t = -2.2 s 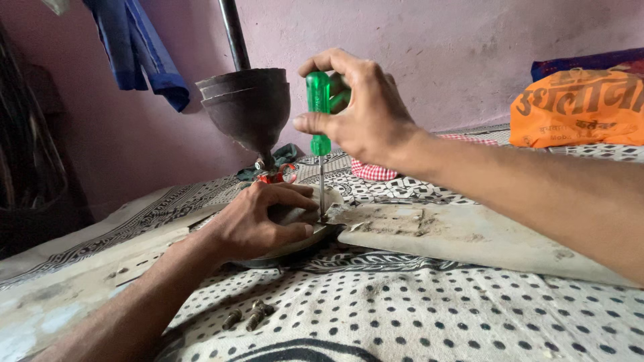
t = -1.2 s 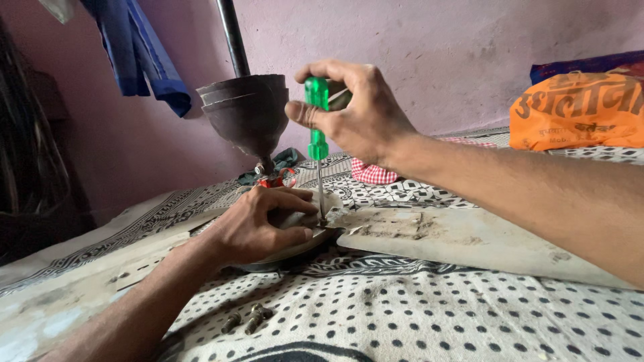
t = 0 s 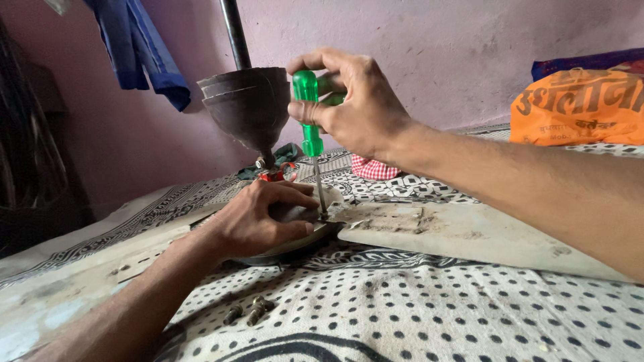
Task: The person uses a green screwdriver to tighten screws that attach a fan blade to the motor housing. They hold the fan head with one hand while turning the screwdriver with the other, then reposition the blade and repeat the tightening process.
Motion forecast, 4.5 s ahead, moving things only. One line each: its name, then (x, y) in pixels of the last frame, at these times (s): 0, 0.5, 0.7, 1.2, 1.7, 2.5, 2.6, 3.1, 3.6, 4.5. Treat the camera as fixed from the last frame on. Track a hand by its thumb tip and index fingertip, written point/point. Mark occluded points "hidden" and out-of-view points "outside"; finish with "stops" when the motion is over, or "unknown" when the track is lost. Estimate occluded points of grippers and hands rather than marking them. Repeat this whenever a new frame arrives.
right hand: (286, 111)/(285, 73) (300, 114)/(299, 70) (295, 111)/(296, 74) (288, 114)/(283, 76) (292, 111)/(294, 62) (299, 115)/(292, 74) (294, 111)/(283, 70) (303, 114)/(296, 76) (291, 115)/(290, 84) (299, 110)/(286, 71)

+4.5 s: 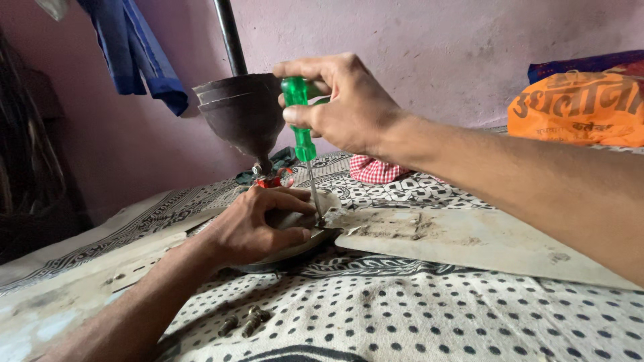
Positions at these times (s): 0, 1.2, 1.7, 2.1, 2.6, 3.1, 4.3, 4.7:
green-handled screwdriver: (304, 144) (314, 140) (302, 146) (311, 143) (313, 140) stops
right hand: (294, 115)/(281, 76) (291, 110)/(294, 73) (274, 122)/(273, 86) (289, 114)/(289, 82) (303, 113)/(291, 74) (307, 114)/(294, 72) (302, 107)/(297, 68) (302, 105)/(295, 68)

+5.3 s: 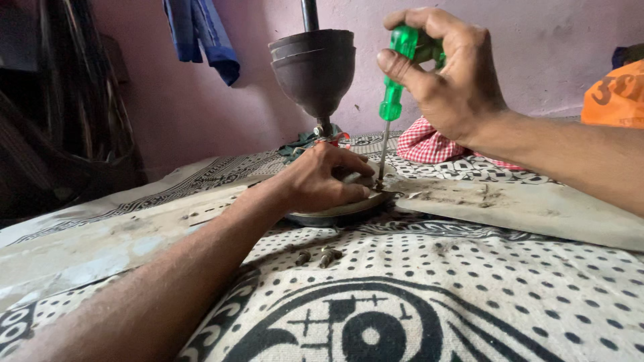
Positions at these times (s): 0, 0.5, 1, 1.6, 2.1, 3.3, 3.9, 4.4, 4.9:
right hand: (378, 54)/(386, 30) (379, 59)/(385, 24) (380, 54)/(390, 40) (386, 64)/(386, 34) (391, 69)/(389, 33) (378, 79)/(381, 31) (387, 76)/(377, 30) (385, 69)/(378, 29) (379, 74)/(379, 35)

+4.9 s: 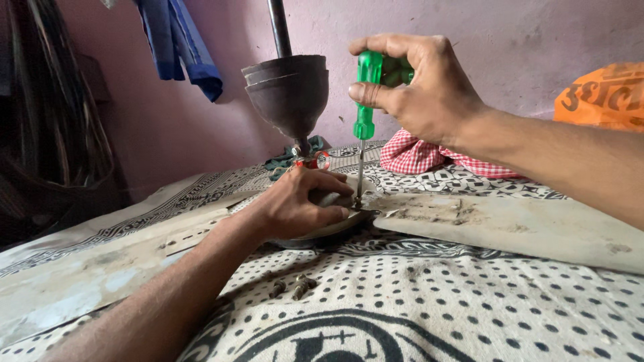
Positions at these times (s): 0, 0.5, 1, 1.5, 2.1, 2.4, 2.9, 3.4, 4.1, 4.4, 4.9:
left hand: (341, 216)/(349, 193) (340, 218)/(348, 195) (341, 219)/(347, 196) (342, 220)/(349, 194) (340, 218)/(349, 199) (336, 219)/(347, 204) (337, 218)/(362, 195) (336, 218)/(360, 192) (337, 218)/(353, 200) (335, 218)/(351, 204) (334, 215)/(358, 187)

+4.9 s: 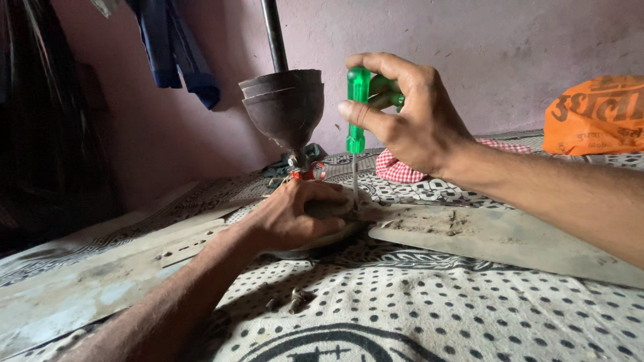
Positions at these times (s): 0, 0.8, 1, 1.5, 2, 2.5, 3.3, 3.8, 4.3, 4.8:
left hand: (333, 229)/(356, 200) (335, 231)/(348, 206) (335, 233)/(347, 207) (338, 228)/(345, 201) (338, 229)/(348, 210) (337, 229)/(345, 213) (338, 229)/(345, 208) stops

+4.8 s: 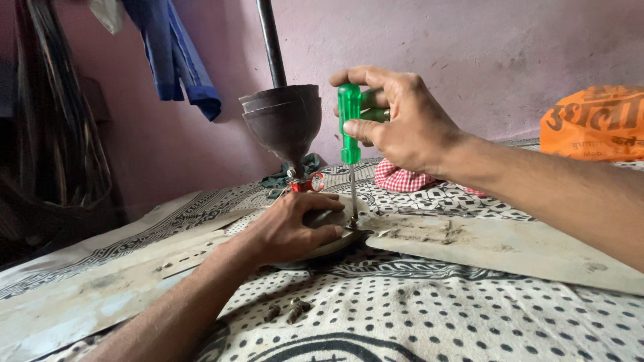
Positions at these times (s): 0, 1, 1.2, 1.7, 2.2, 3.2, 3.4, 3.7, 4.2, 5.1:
green-handled screwdriver: (350, 147) (362, 146) (361, 145) (358, 145) (355, 145) (357, 145) (357, 146) (361, 145) (373, 143) (367, 143)
left hand: (337, 232)/(341, 210) (334, 234)/(348, 214) (333, 234)/(347, 215) (334, 234)/(345, 214) (334, 235)/(345, 213) (334, 236)/(349, 217) (332, 237)/(347, 218) (333, 236)/(348, 218) (331, 233)/(344, 205) (346, 222)/(346, 214)
right hand: (346, 128)/(335, 85) (349, 112)/(350, 88) (352, 109)/(353, 78) (358, 120)/(352, 82) (356, 126)/(348, 84) (352, 124)/(348, 83) (340, 126)/(349, 85) (352, 118)/(353, 83) (365, 108)/(380, 71) (370, 110)/(358, 78)

